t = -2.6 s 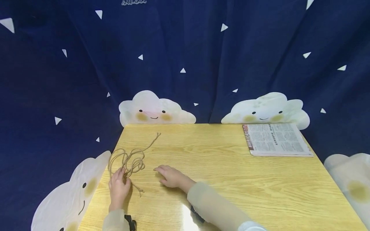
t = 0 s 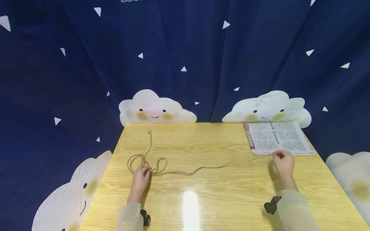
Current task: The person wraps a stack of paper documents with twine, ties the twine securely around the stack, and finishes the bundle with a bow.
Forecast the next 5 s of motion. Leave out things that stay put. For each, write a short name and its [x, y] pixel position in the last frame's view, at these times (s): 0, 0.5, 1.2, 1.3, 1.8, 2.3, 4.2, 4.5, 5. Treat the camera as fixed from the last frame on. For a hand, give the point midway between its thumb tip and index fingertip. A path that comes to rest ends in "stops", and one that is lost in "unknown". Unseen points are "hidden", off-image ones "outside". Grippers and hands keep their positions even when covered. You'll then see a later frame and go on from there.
long brown twine: [165, 172] [172, 173] [176, 174] [177, 174] [182, 175] [186, 171] [195, 167] stops
left hand: [152, 170] [158, 173] [174, 173] [176, 174] [179, 175] [176, 174] [163, 166] stops
right hand: [276, 154] [271, 168] [206, 167] [201, 172] [208, 173] [229, 159] unknown

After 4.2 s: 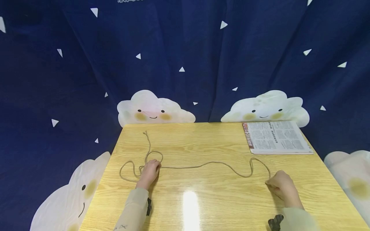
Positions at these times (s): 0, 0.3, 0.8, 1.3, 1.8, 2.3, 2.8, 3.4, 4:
long brown twine: [194, 167] [194, 167] [194, 167] [197, 168] [199, 167] [199, 168] [201, 169] [205, 168] [205, 169]

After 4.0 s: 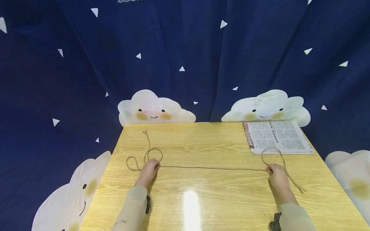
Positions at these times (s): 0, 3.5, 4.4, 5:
long brown twine: [205, 168] [201, 162] stops
stack of folded newspapers: [277, 137] [277, 134] [268, 139] [252, 143]
left hand: [162, 167] [234, 171] [232, 154] [230, 151]
right hand: [270, 171] [260, 144] [261, 155] [254, 164]

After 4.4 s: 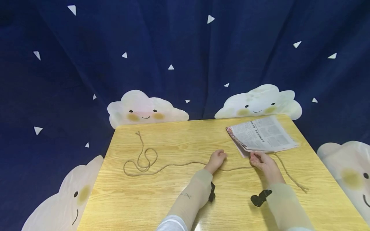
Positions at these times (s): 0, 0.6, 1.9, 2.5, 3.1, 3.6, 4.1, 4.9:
stack of folded newspapers: [261, 135] [245, 139] [243, 139] [242, 140] [238, 142] [225, 149] [218, 155] [201, 165]
left hand: [226, 152] [225, 148] [229, 149] [227, 152] [208, 144] [208, 149] [200, 160] [184, 175]
right hand: [255, 152] [248, 161] [253, 152] [246, 152] [246, 154] [240, 157] [236, 156] [221, 166]

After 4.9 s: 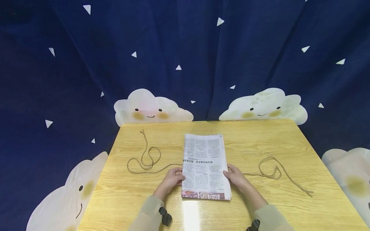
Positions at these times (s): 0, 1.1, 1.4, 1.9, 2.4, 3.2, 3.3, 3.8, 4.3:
stack of folded newspapers: [205, 166] [206, 167] [205, 167] [204, 161] [204, 156] [204, 156] [204, 156] [204, 156] [201, 154]
left hand: [187, 175] [189, 166] [190, 167] [189, 162] [189, 157] [189, 157] [189, 158] [189, 158] [186, 155]
right hand: [225, 168] [227, 170] [225, 171] [225, 163] [225, 157] [227, 153] [227, 153] [220, 156] [218, 155]

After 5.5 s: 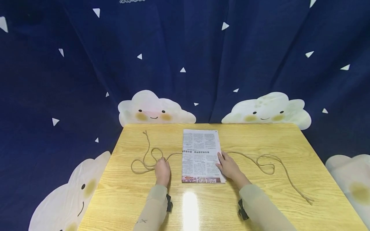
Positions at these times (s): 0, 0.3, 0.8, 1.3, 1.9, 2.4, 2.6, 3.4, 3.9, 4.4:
long brown twine: [174, 154] [174, 155] [175, 153] [179, 145] [188, 130] [193, 143] [195, 143] [197, 150] stops
left hand: [168, 161] [166, 162] [164, 151] [174, 137] [207, 139] [202, 148] [192, 144] [190, 151] [188, 154] [188, 156]

